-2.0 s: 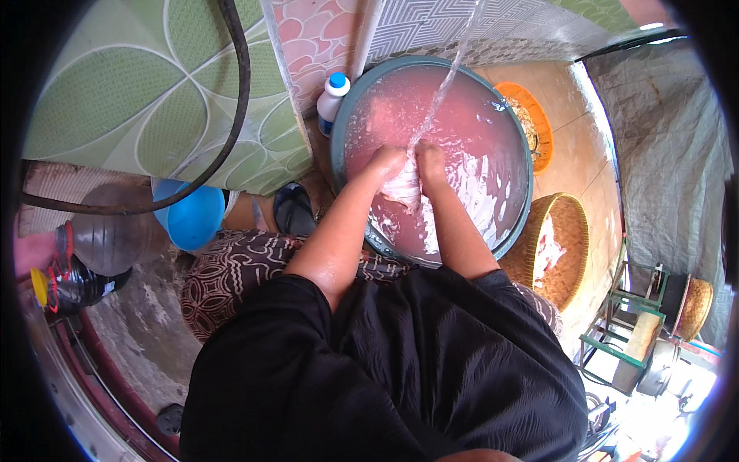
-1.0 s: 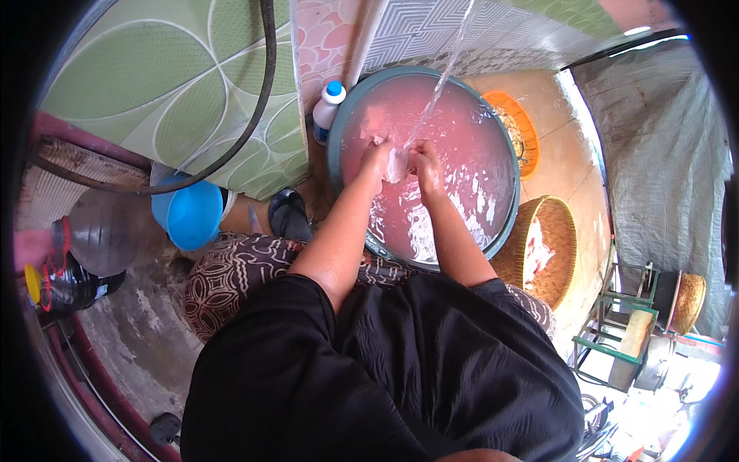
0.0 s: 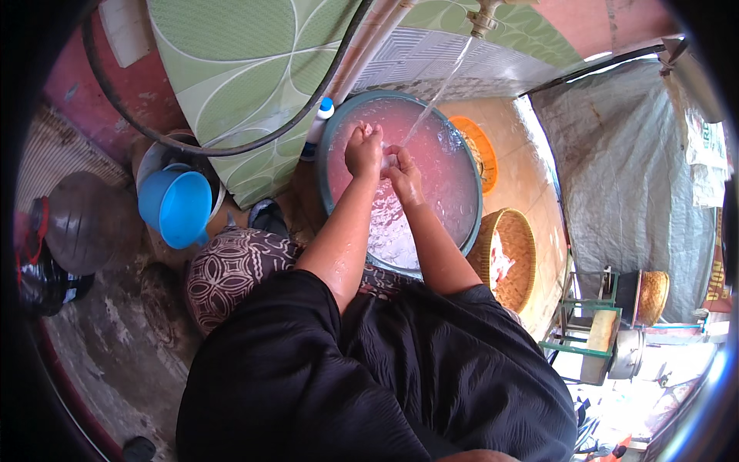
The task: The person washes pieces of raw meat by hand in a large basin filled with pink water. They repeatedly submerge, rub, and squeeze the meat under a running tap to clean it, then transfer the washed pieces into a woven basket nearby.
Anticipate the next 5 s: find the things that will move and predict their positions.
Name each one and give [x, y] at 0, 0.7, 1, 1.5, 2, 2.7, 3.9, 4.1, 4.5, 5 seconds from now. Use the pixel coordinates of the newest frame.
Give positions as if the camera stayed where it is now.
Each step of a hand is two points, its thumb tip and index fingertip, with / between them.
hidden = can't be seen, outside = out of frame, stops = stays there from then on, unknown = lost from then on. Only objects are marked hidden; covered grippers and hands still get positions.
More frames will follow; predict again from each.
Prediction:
flat piece of raw chicken: [387, 159] [375, 159] [366, 162] [374, 165] [391, 162] [399, 164] [405, 163] [407, 163] [411, 170] [437, 165]
left hand: [377, 127]/[373, 130] [371, 142]/[366, 140] [361, 135]/[360, 134] [359, 143]/[369, 149] [382, 173]/[387, 152] [368, 167]/[374, 168] [397, 173]/[395, 163] [395, 172]/[395, 165] [397, 176]/[392, 173] [379, 158]/[384, 168]
right hand: [384, 170]/[385, 153] [395, 165]/[392, 161] [381, 162]/[384, 164] [402, 167]/[400, 164] [415, 167]/[416, 163] [424, 170]/[426, 166] [429, 171]/[423, 169] [429, 173]/[424, 170] [432, 178]/[426, 174] [460, 179]/[457, 178]

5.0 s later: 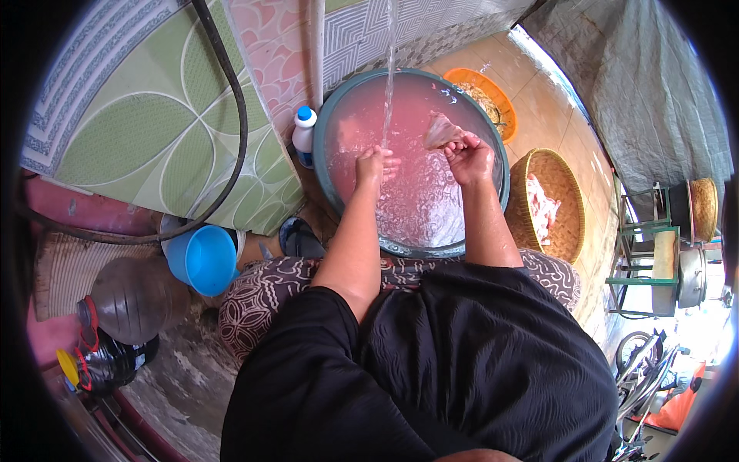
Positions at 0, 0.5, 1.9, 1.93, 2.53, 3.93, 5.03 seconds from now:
flat piece of raw chicken: [440, 132] [398, 146] hidden hidden hidden hidden hidden
raw chicken drumstick: hidden hidden hidden hidden hidden [367, 182] [395, 165]
left hand: [381, 144]/[391, 152] [376, 143]/[379, 139] [356, 149]/[352, 145] [356, 149]/[352, 145] [351, 152]/[347, 148] [355, 156]/[355, 155] [369, 139]/[378, 147]
right hand: [470, 138]/[466, 139] [432, 159]/[425, 159] [466, 177]/[465, 174] [458, 181]/[457, 177] [419, 228]/[420, 229] [374, 183]/[370, 181] [407, 178]/[406, 175]

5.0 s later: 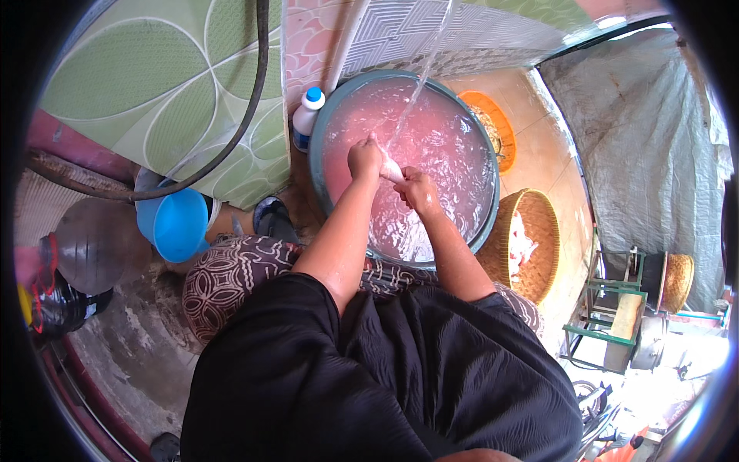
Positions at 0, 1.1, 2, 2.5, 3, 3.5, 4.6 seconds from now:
raw chicken drumstick: [389, 169] [409, 166] [412, 171] [426, 160] [416, 161] [421, 157] [426, 161]
left hand: [370, 136]/[376, 147] [417, 144]/[407, 145] [369, 131]/[373, 129] [424, 143]/[428, 146] [383, 131]/[385, 128] [422, 146]/[423, 136] [421, 152]/[425, 144]
right hand: [398, 185]/[397, 182] [405, 178]/[405, 185] [421, 192]/[412, 193] [422, 175]/[424, 183] [422, 178]/[410, 176] [411, 171]/[412, 180] [427, 180]/[417, 178]

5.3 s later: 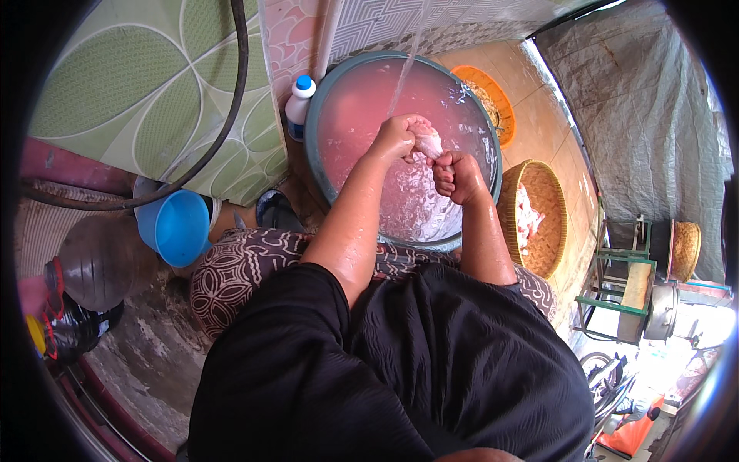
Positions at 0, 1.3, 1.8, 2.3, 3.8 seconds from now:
raw chicken drumstick: [427, 140] [410, 149] [416, 142] [397, 150] [407, 145]
left hand: [421, 133]/[429, 129] [404, 115]/[411, 125] [375, 121]/[381, 124] [400, 126]/[399, 130] [382, 111]/[403, 119]
right hand: [440, 158]/[432, 163] [426, 167]/[416, 175] [438, 164]/[427, 171] [404, 166]/[403, 166] [411, 166]/[406, 166]

